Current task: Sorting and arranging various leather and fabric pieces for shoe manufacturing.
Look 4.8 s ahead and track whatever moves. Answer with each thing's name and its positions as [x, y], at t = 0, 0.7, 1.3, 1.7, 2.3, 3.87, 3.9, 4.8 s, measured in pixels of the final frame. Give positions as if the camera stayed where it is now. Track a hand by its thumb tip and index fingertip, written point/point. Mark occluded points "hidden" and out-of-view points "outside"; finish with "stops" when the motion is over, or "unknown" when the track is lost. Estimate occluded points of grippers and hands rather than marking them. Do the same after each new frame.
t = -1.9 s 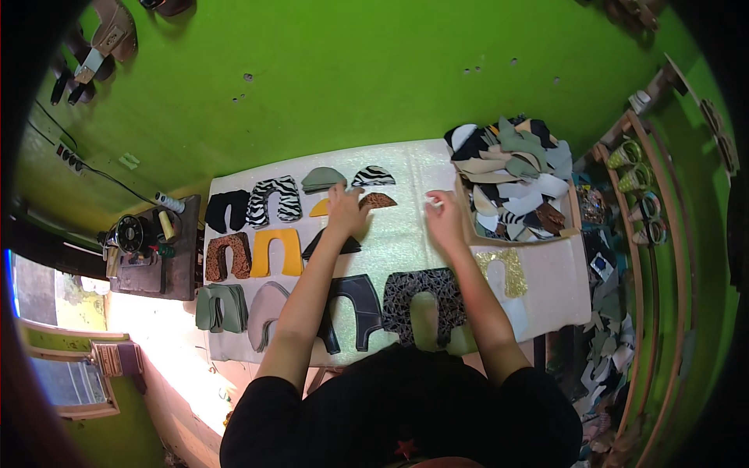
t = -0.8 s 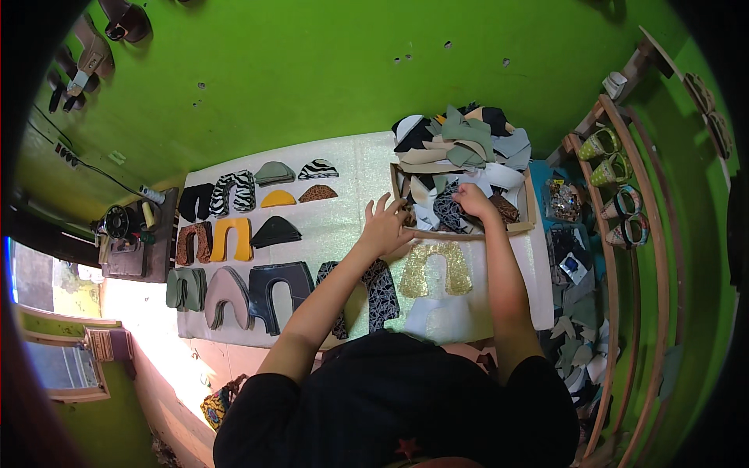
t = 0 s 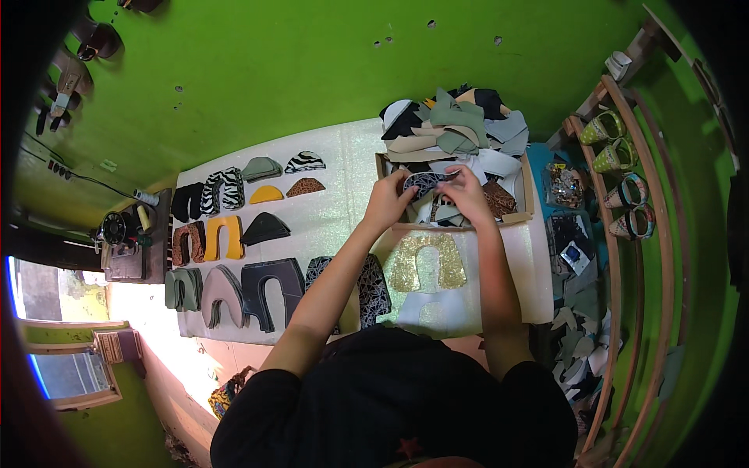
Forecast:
black and grey patterned fabric piece: [426, 183] hidden hidden hidden hidden [479, 207] [480, 206] hidden
left hand: [416, 191]/[413, 181] [417, 237]/[417, 232] [419, 237]/[416, 233] [420, 240]/[419, 230] [421, 241]/[418, 228] [428, 232]/[416, 207] [428, 232]/[415, 206] [427, 239]/[423, 215]
right hand: [442, 183]/[447, 171] [407, 192]/[414, 173] [459, 187]/[464, 184] [477, 205]/[466, 204] [426, 193]/[422, 156] [503, 213]/[498, 206] [506, 212]/[501, 205] [484, 171]/[496, 150]

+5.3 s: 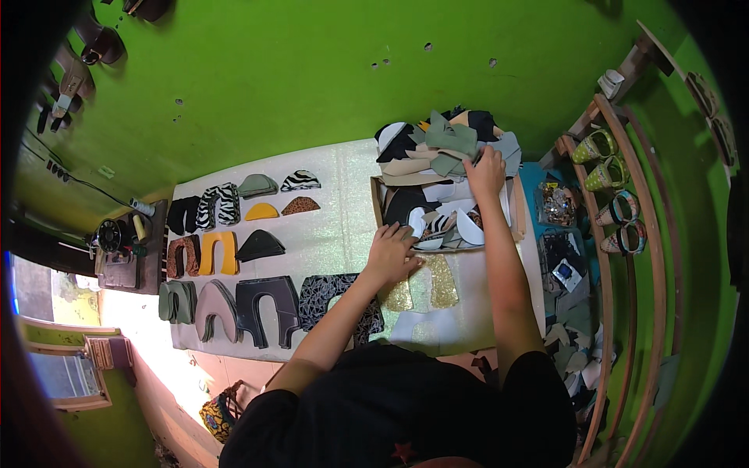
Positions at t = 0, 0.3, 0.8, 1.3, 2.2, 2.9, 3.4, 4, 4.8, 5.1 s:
green U-shaped leather piece: [474, 160] [471, 177] [433, 226] [435, 225] [432, 225] [390, 218] [339, 249] [312, 310] [283, 328] [258, 314]
green U-shaped leather piece: [453, 137] [453, 137] [453, 137] [453, 145] [443, 130] [459, 104] [370, 216] [358, 280] [282, 319] [258, 305]
left hand: [417, 259]/[415, 237] [420, 257]/[417, 237] [420, 224]/[414, 217] [420, 222]/[416, 220] [421, 227]/[416, 224] [386, 211]/[392, 212] [358, 229]/[377, 211] [287, 275]/[332, 268] [279, 314]/[296, 302] [243, 303]/[263, 286]
right hand: [467, 159]/[483, 153] [475, 154]/[485, 151] [436, 216]/[431, 202] [447, 159]/[461, 160] [443, 137]/[447, 137] [463, 101]/[461, 95] [392, 213]/[385, 199] [373, 276]/[371, 261] [312, 302]/[305, 290] [289, 299]/[287, 280]

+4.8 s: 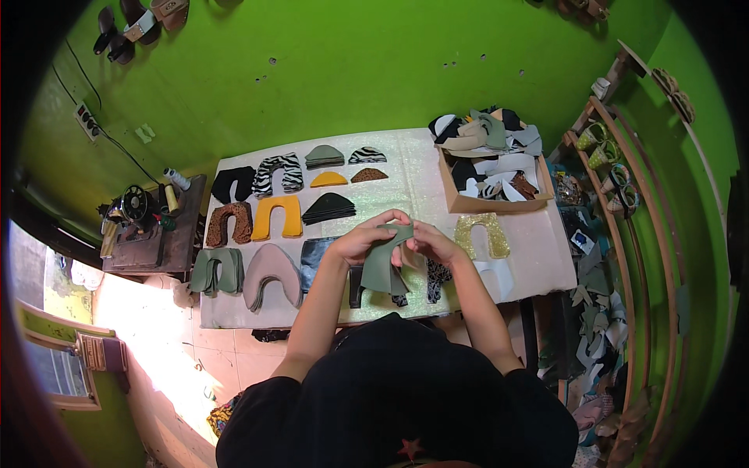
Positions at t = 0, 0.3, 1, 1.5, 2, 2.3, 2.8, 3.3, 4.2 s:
green U-shaped leather piece: [383, 260] [358, 246] [336, 239] [319, 235] [242, 253] [216, 261] [222, 262] stops
green U-shaped leather piece: [393, 240] [369, 227] [341, 225] [316, 231] [236, 251] [211, 259] [218, 260] stops
left hand: [395, 231]/[407, 224] [358, 222]/[374, 210] [315, 227]/[344, 211] [312, 251]/[324, 249] [224, 262]/[233, 259] [202, 261]/[205, 260] [202, 268]/[200, 262] [206, 278]/[201, 272] [216, 272]/[203, 263]
right hand: [412, 233]/[398, 229] [392, 229]/[382, 218] [366, 229]/[360, 221] [344, 220]/[342, 222] [267, 246]/[265, 235] [238, 262]/[232, 257] [244, 270]/[237, 260] [241, 275]/[238, 264] [237, 279]/[237, 261]

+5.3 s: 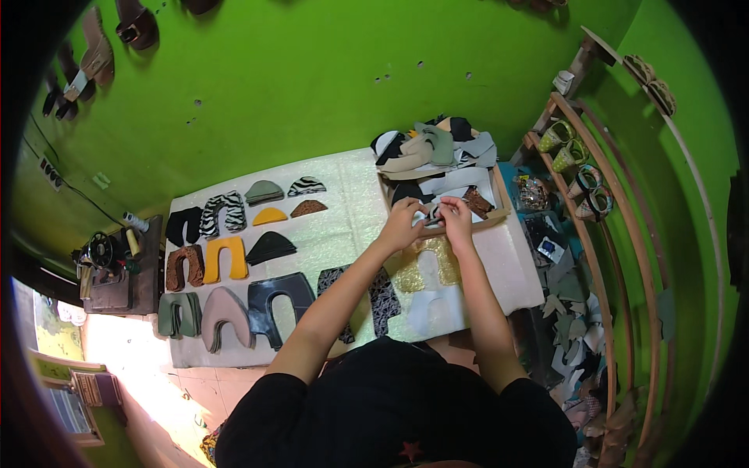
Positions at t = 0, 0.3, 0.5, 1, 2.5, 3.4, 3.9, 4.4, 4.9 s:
black and grey patterned half-moon piece: hidden hidden hidden hidden [439, 100] [388, 215] [337, 233] [334, 247] [335, 249]
left hand: [423, 223]/[425, 211] [435, 205]/[433, 193] [430, 183]/[427, 165] [432, 133]/[432, 122] [417, 89]/[414, 82] [353, 196]/[359, 192] [322, 225]/[319, 230] [320, 249]/[318, 239] [322, 266]/[319, 254]
right hand: [441, 204]/[441, 199] [455, 163]/[455, 158] [454, 135]/[454, 129] [441, 125]/[443, 125] [454, 81]/[455, 80] [370, 197]/[364, 186] [342, 247]/[358, 202] [337, 266]/[349, 239] [345, 267]/[350, 231]

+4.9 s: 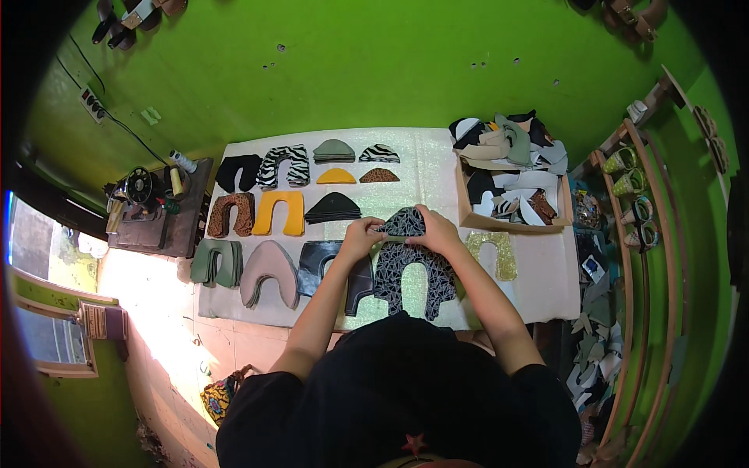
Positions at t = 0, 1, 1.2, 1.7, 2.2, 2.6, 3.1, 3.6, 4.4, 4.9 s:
black and grey patterned half-moon piece: [404, 222] [393, 204] stops
green U-shaped leather piece: hidden hidden hidden [517, 140] [517, 140] [517, 140] [517, 140] [517, 140] [517, 137] [528, 123]
left hand: [385, 237]/[383, 224] [383, 222]/[384, 213] [397, 232]/[394, 215] [397, 233]/[391, 213] [449, 212]/[452, 193] [497, 202]/[498, 188] [489, 205]/[489, 196] stops
right hand: [408, 242]/[420, 207] [402, 224]/[407, 193] [402, 224]/[407, 193] [407, 236]/[412, 208] [453, 227]/[453, 215] [513, 190]/[514, 184] [528, 169]/[525, 163] [529, 166]/[525, 163] [520, 161]/[517, 155] [535, 132]/[534, 126]

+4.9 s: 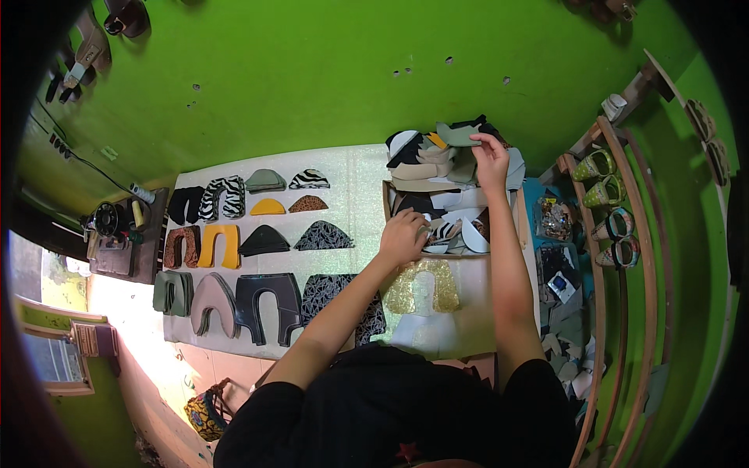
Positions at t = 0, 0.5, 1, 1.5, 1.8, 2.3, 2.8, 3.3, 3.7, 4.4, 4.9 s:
green U-shaped leather piece: [460, 136] [409, 215] [372, 253] [361, 268] [316, 284] [284, 280] [236, 276] [186, 284] [176, 285] [179, 281] [181, 279]
left hand: [424, 234]/[425, 224] [375, 186]/[407, 186] [380, 236]/[378, 231] [327, 265]/[318, 237] [318, 304]/[325, 270] [278, 301]/[279, 294] [228, 288]/[235, 284] [170, 287]/[173, 282] [162, 287]/[161, 283] [184, 301]/[162, 277] [180, 299]/[166, 278]
right hand: [473, 145]/[472, 137] [422, 225]/[429, 221] [387, 245]/[390, 238] [355, 250]/[362, 246] [320, 284]/[325, 280] [288, 278]/[290, 274] [249, 260]/[251, 256] [201, 284]/[205, 283] [189, 282]/[194, 273] [198, 318]/[184, 300] [203, 317]/[189, 301]

